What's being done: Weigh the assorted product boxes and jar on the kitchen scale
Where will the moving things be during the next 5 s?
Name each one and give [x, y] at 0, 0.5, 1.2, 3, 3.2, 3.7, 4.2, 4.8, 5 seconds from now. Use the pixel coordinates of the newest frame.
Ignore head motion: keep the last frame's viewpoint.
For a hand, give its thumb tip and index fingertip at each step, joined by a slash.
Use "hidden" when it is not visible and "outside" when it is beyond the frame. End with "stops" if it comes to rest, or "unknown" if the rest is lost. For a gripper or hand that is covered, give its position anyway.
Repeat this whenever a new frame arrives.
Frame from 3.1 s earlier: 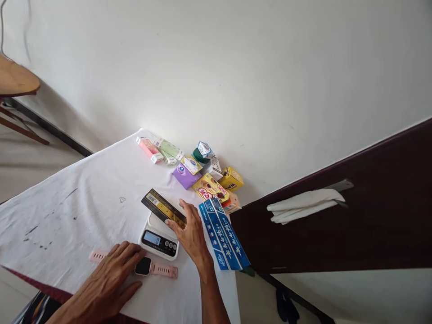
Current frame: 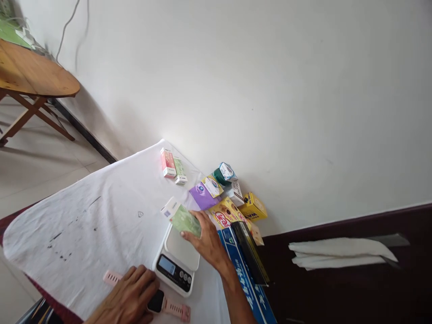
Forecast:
light green and white box: [182, 219] [190, 248] [210, 251] [234, 300] stops
light green and white box: [180, 169] [180, 169] [180, 169] [189, 189] [189, 227] [197, 242] [229, 262] [234, 280] [246, 299]
right hand: [185, 229]/[188, 211] [200, 246]/[209, 228] [206, 260]/[215, 247] [191, 203]/[199, 192] [195, 246]/[203, 228] [190, 250]/[206, 231] [219, 267]/[231, 254] [226, 276]/[242, 269] [198, 232]/[205, 222]

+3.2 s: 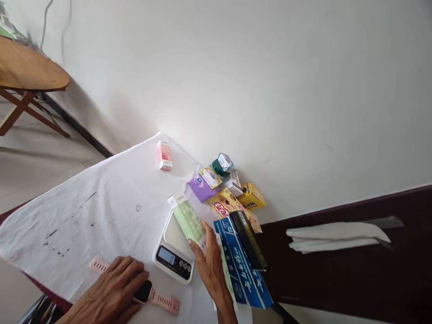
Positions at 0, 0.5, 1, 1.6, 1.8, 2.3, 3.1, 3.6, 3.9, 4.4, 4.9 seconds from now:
light green and white box: [187, 219] [190, 230] [223, 247] [230, 266] [238, 280] stops
pink and white box: [165, 156] [165, 156] [165, 156] [165, 156] [165, 156] [163, 151] [186, 228] [186, 230] [185, 229] [243, 260] [243, 266]
right hand: [194, 237]/[201, 219] [188, 241]/[204, 222] [218, 256]/[230, 243] [224, 264]/[240, 257] [196, 223]/[203, 213] [158, 156]/[166, 155] [186, 241]/[194, 226] [187, 239]/[203, 222] [185, 240]/[192, 228] [242, 271]/[252, 261] [234, 277]/[238, 267]

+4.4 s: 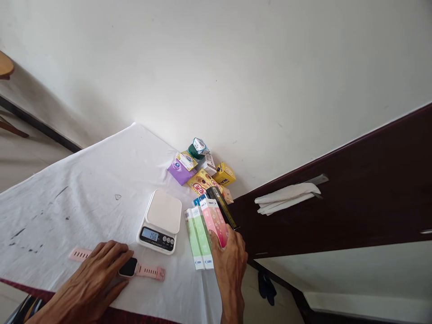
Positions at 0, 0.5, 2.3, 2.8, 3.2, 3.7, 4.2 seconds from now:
light green and white box: [203, 237] [203, 237] [203, 237] [203, 237] [203, 237] [203, 237] [185, 216]
pink and white box: [215, 223] [212, 225] [169, 207] [143, 146] stops
right hand: [213, 230]/[223, 223] [205, 235]/[209, 227] [169, 213]/[173, 200] [142, 152]/[146, 145] [142, 148]/[150, 138] [199, 219]/[208, 213] [184, 218]/[193, 206]

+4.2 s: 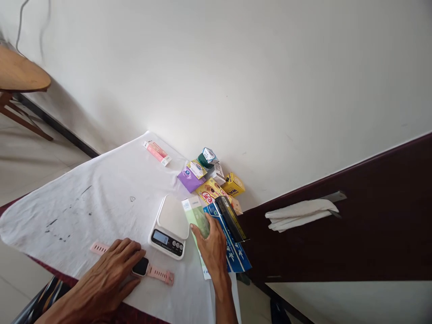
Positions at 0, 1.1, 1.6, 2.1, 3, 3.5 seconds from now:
light green and white box: [203, 259] [203, 259] hidden hidden [202, 226] [165, 140]
light green and white box: [198, 221] [168, 180] [158, 145] stops
right hand: [194, 224]/[204, 213] [172, 189]/[177, 177] [160, 149]/[163, 144] [163, 167]/[169, 157] [196, 233]/[208, 225] [186, 220]/[198, 207]

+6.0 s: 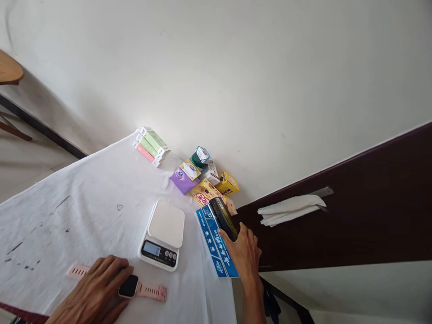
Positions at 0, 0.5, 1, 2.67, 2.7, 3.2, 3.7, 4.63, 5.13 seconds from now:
black and gold box: [223, 219] [225, 218] [176, 218] [140, 160] stops
blue toothpaste box: [219, 227] [219, 227] [219, 227] [219, 227] [219, 227] [224, 234] [176, 223] [163, 209] [139, 148]
right hand: [222, 227]/[238, 222] [225, 226]/[231, 221] [181, 227]/[186, 212] [168, 184]/[172, 175] [175, 188]/[179, 179] [221, 239]/[227, 233] [181, 234]/[187, 219] [171, 218]/[175, 205] [144, 158]/[148, 151]

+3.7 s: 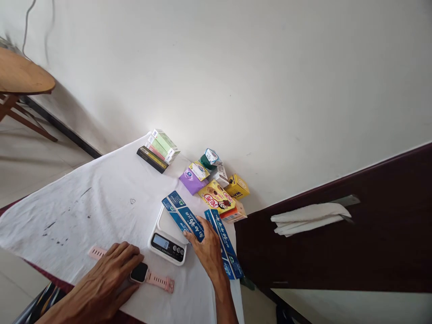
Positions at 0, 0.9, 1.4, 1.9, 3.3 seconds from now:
blue toothpaste box: [184, 217] [172, 203] [151, 147] [157, 154] [157, 154]
blue toothpaste box: [225, 245] [225, 245] [225, 245] [225, 245] [184, 223]
right hand: [189, 228]/[194, 216] [179, 213]/[183, 201] [155, 157]/[159, 151] [165, 170]/[169, 163] [190, 230]/[201, 212]

